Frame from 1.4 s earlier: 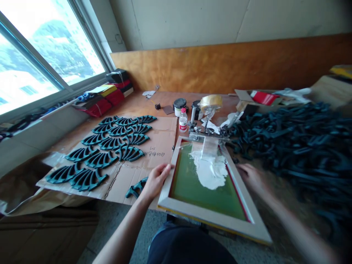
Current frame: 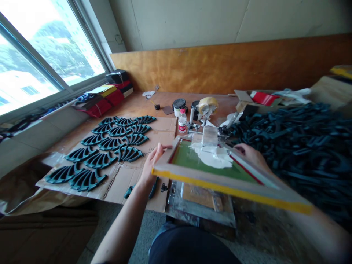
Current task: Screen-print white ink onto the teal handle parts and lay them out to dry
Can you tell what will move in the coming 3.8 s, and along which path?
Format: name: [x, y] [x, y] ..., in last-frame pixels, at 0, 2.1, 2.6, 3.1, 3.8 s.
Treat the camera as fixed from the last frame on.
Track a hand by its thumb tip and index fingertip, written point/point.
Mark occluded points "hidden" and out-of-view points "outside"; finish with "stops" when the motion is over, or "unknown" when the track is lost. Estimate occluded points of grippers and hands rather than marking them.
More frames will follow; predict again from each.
screen-printing frame with green mesh: [212, 165] [205, 125] [205, 125] [205, 125] [207, 178]
fan-shaped bunch of teal handles: [140, 189] [141, 188] [125, 172] [118, 171] [120, 173]
left hand: [162, 145]/[171, 149] [155, 193]/[145, 186] [132, 185]/[129, 174] [125, 180]/[122, 171] [166, 157]/[172, 159]

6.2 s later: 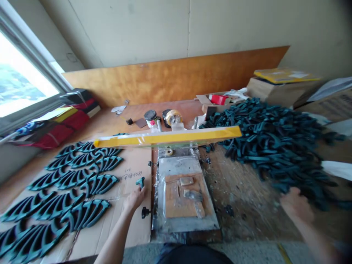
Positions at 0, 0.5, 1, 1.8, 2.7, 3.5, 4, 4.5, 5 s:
screen-printing frame with green mesh: [173, 139] [186, 137] [185, 192] [182, 190] [187, 137] [191, 138] [191, 138] [180, 194] [177, 191]
ink squeegee: [178, 127] [178, 127] [178, 127] [186, 187] hidden hidden hidden [182, 157] [185, 194]
teal handle part: hidden [184, 187] hidden hidden [185, 188] [153, 193] [123, 197] stops
left hand: [147, 191]/[145, 191] [123, 145]/[137, 149] [139, 192]/[146, 186] [149, 200]/[149, 190] [119, 147]/[135, 147] unknown
right hand: [286, 188]/[286, 183] [188, 189]/[182, 186] [199, 180]/[198, 179] [190, 190]/[187, 196] [191, 186]/[196, 186] unknown

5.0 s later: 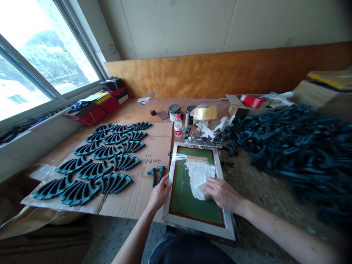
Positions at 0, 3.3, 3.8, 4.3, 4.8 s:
screen-printing frame with green mesh: [196, 185] [202, 182] [197, 186] [197, 185] [214, 144]
ink squeegee: [205, 189] [206, 148] [205, 190] [208, 182] [206, 127]
left hand: [170, 183]/[169, 175] [163, 164]/[169, 167] [169, 184]/[168, 177] [170, 183]/[167, 176] [161, 137]/[169, 139]
right hand: [210, 188]/[207, 193] [230, 179]/[220, 174] [210, 187]/[207, 191] [208, 185]/[202, 183] [221, 169]/[223, 169]

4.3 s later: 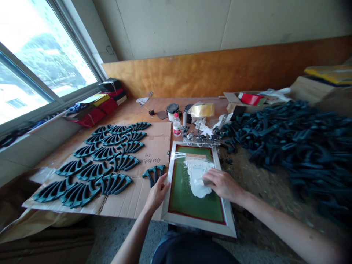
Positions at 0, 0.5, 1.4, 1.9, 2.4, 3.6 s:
screen-printing frame with green mesh: [196, 183] [213, 142] [221, 136] [221, 136] [203, 177] [197, 185]
ink squeegee: [207, 180] [204, 125] [204, 125] [204, 125] [204, 125] [200, 162]
teal handle part: hidden [206, 182] [140, 187] [146, 181] stops
left hand: [169, 182]/[167, 175] [158, 136]/[167, 137] [143, 182]/[147, 189] [151, 157]/[154, 162] [157, 162]/[165, 166] [169, 183]/[166, 174]
right hand: [206, 183]/[201, 180] [219, 166]/[222, 167] [259, 154]/[257, 159] [230, 171]/[226, 165] unknown

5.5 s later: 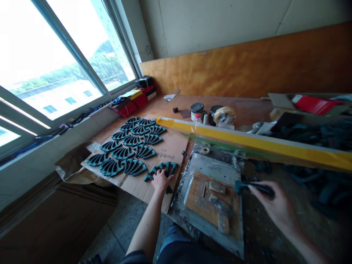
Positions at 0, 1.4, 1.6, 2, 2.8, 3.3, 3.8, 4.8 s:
screen-printing frame with green mesh: [245, 145] [245, 145] [245, 145] [245, 145] [208, 191] [208, 190] [206, 191] [227, 140]
ink squeegee: hidden [228, 134] [228, 134] [228, 134] [214, 172] [207, 189] [210, 196] hidden
fan-shaped bunch of teal handles: [162, 170] [179, 126] stops
teal handle part: [252, 188] hidden hidden [208, 191] hidden hidden hidden [210, 185]
left hand: [172, 176]/[166, 170] [181, 128]/[179, 125] [182, 128]/[179, 123] [172, 118]/[182, 123] [178, 180]/[177, 172] [176, 181]/[179, 175] [177, 180]/[178, 176] [192, 174]/[197, 179]

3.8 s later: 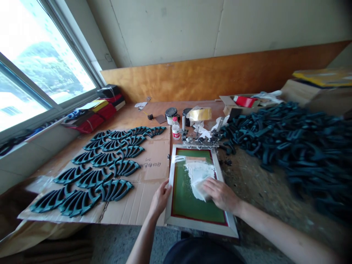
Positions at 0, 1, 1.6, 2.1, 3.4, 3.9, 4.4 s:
screen-printing frame with green mesh: [197, 185] [216, 130] [216, 130] [216, 130] [197, 185] [197, 186] [208, 132]
ink squeegee: [203, 187] hidden [197, 128] [197, 128] [208, 189] [202, 168] hidden
teal handle part: hidden [200, 178] [177, 179] [158, 181] stops
teal handle part: hidden hidden hidden [270, 165] hidden hidden [205, 184]
left hand: [171, 185]/[169, 181] [186, 172]/[190, 176] unknown
right hand: [209, 189]/[204, 191] [205, 182]/[206, 183] [311, 174]/[309, 170] [278, 169]/[273, 168] [213, 189]/[210, 194] [203, 172]/[196, 164] [215, 181]/[219, 180]

